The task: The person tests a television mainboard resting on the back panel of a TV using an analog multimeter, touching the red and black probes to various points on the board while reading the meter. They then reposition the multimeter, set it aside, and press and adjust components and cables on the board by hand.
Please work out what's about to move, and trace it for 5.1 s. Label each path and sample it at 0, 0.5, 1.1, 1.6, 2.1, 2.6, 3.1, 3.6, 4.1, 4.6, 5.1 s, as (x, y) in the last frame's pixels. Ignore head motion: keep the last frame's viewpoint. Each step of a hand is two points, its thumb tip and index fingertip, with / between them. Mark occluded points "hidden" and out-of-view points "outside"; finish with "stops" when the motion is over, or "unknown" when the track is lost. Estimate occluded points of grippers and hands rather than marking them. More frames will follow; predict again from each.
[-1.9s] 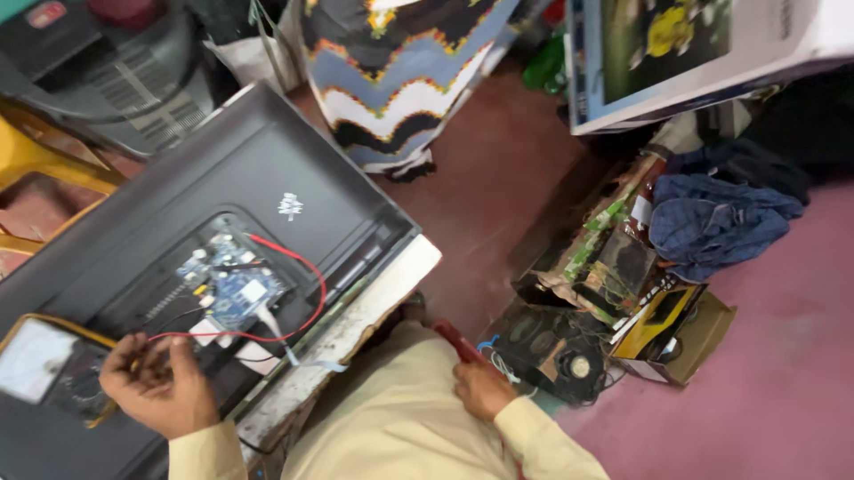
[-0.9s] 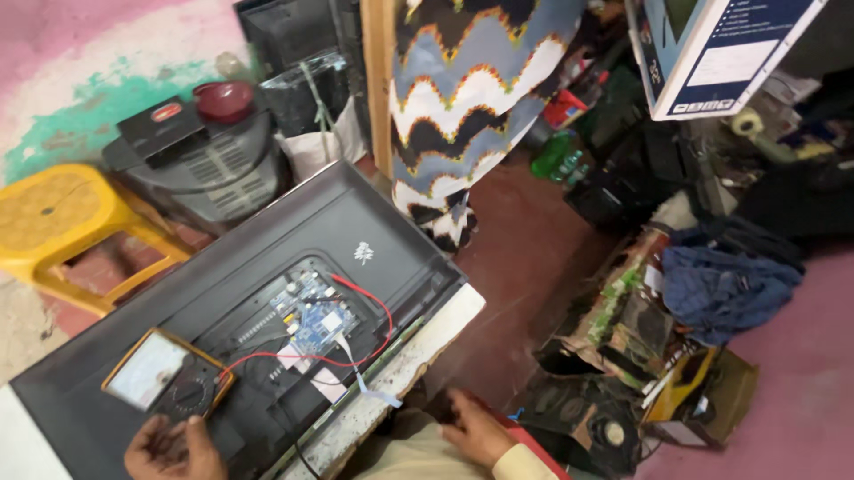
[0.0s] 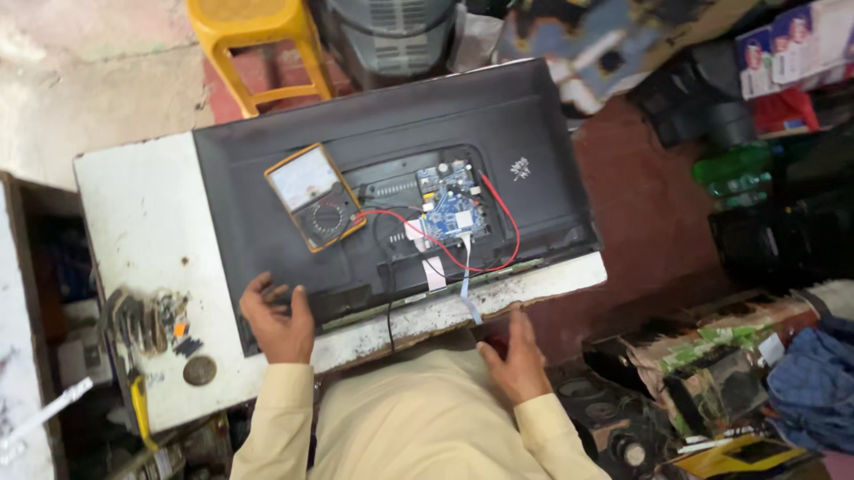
yellow analog multimeter: (315, 197) (315, 197) (322, 194) (325, 197) (382, 289) (456, 262) (450, 237) (370, 162) (409, 322) (333, 379) (310, 452)
red test probe with lead: (492, 191) (492, 191) (492, 191) (492, 191) (492, 191) (515, 180) (540, 168) (518, 222) (426, 288) (411, 368) (366, 440)
left hand: (300, 283)/(264, 268) (315, 206)/(253, 187) (340, 176)/(288, 178) (310, 177)/(285, 175) (336, 282)/(339, 252) (390, 289)/(406, 250) (404, 256)/(422, 216) (339, 244)/(345, 195) (379, 355)/(340, 322) (323, 429)/(313, 396) outside/(308, 466)
right hand: (480, 342)/(519, 300) (481, 339)/(504, 307) (516, 318)/(526, 295) (476, 306)/(479, 275) (449, 298)/(430, 262) (498, 218)/(485, 205) (558, 170)/(550, 172) (494, 250)/(482, 249) (421, 262)/(415, 260) (388, 375)/(348, 370) (318, 442)/(312, 448)

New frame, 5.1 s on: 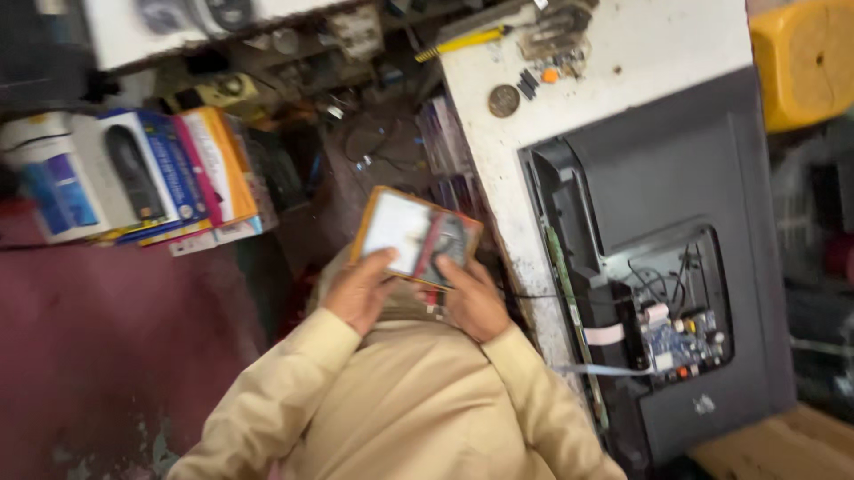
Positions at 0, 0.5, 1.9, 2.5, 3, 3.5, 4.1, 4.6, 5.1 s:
yellow analog multimeter: (418, 240) (452, 223) hidden hidden hidden hidden hidden hidden hidden
red test probe with lead: (432, 296) (440, 276) hidden hidden hidden hidden hidden hidden hidden
left hand: (392, 253)/(395, 234) (381, 255)/(361, 231) (421, 215)/(405, 209) (548, 437)/(586, 405) (511, 288)/(518, 250) (471, 221)/(459, 202) (462, 196)/(437, 171) (528, 222)/(509, 209) (526, 216)/(505, 199)
right hand: (445, 258)/(428, 245) (462, 226)/(450, 223) (454, 279)/(469, 270) (549, 384)/(535, 355) (655, 381)/(674, 374) (649, 336)/(652, 338) (725, 463)/(706, 447) (652, 387)/(677, 386) (607, 331)/(638, 326)

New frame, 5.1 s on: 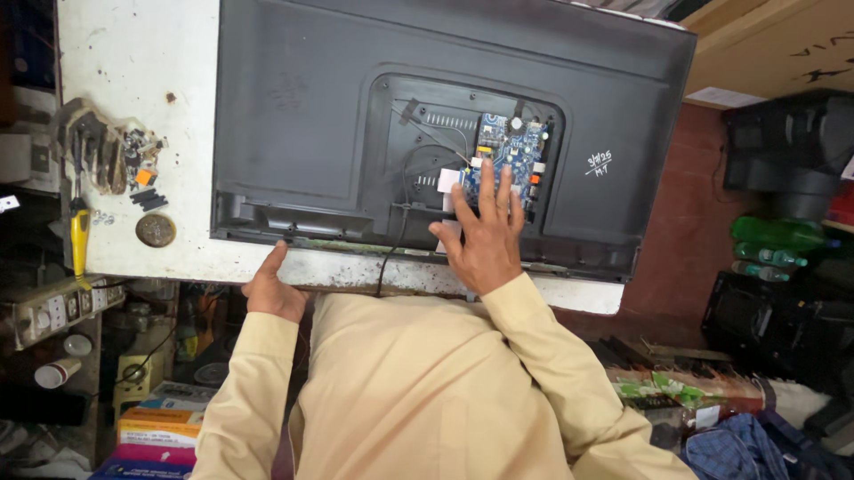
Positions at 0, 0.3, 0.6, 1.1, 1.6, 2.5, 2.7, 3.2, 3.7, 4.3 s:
left hand: (285, 238)/(276, 235) (288, 240)/(284, 234) (289, 240)/(285, 233) (292, 242)/(286, 237) (292, 242)/(287, 238) (289, 242)/(292, 238) (290, 241)/(292, 233) (289, 240)/(292, 232) (288, 240)/(301, 234) (289, 238)/(303, 230)
right hand: (434, 225)/(454, 185) (434, 213)/(456, 177) (492, 202)/(496, 193) (437, 215)/(459, 172) (458, 216)/(454, 190) (449, 216)/(463, 181) (446, 221)/(458, 194) (536, 204)/(541, 193) (596, 228)/(591, 232) (521, 238)/(535, 234)

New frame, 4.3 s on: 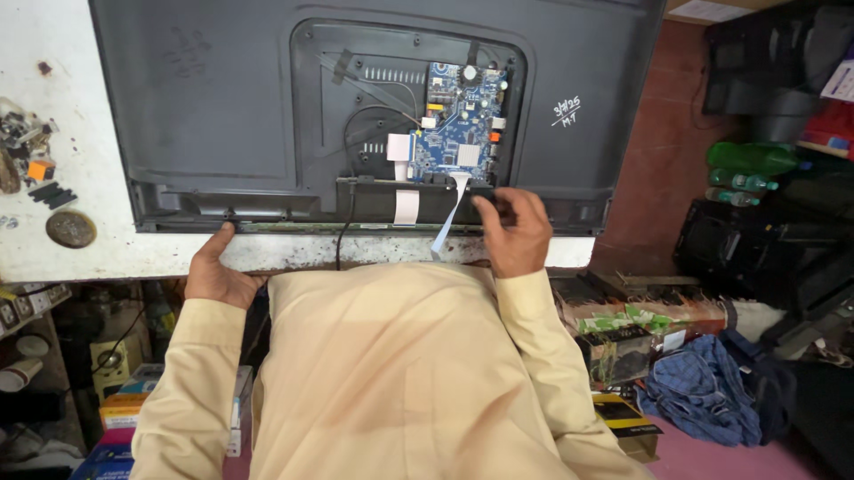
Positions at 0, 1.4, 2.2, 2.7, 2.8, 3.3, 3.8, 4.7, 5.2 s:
right hand: (484, 200)/(498, 194) (631, 204)/(613, 217) (614, 198)/(612, 188) (522, 176)/(524, 162) (502, 172)/(513, 149) (439, 151)/(470, 106) (438, 152)/(469, 106) (439, 148)/(469, 104) (438, 145)/(464, 96)

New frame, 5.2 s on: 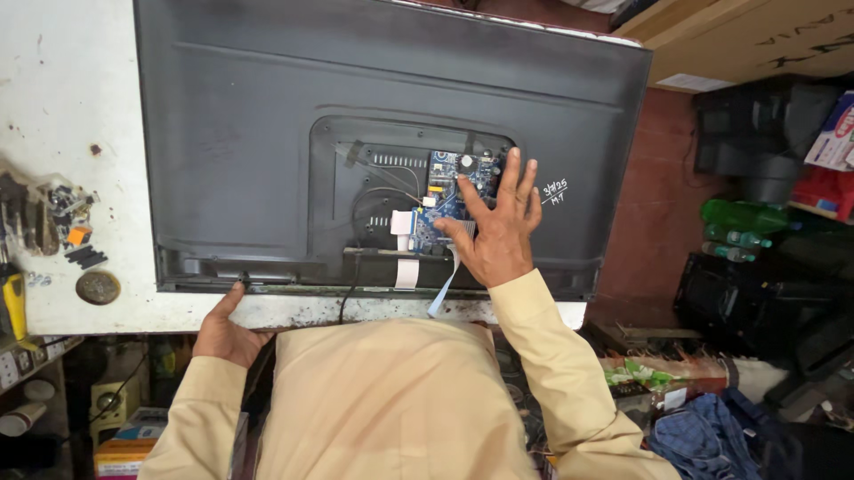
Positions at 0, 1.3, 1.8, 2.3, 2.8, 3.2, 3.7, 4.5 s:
right hand: (437, 223)/(461, 180) (435, 225)/(458, 184) (545, 200)/(545, 208) (543, 215)/(540, 210) (471, 204)/(492, 173) (475, 200)/(491, 173) (489, 191)/(495, 167) (516, 221)/(519, 211)

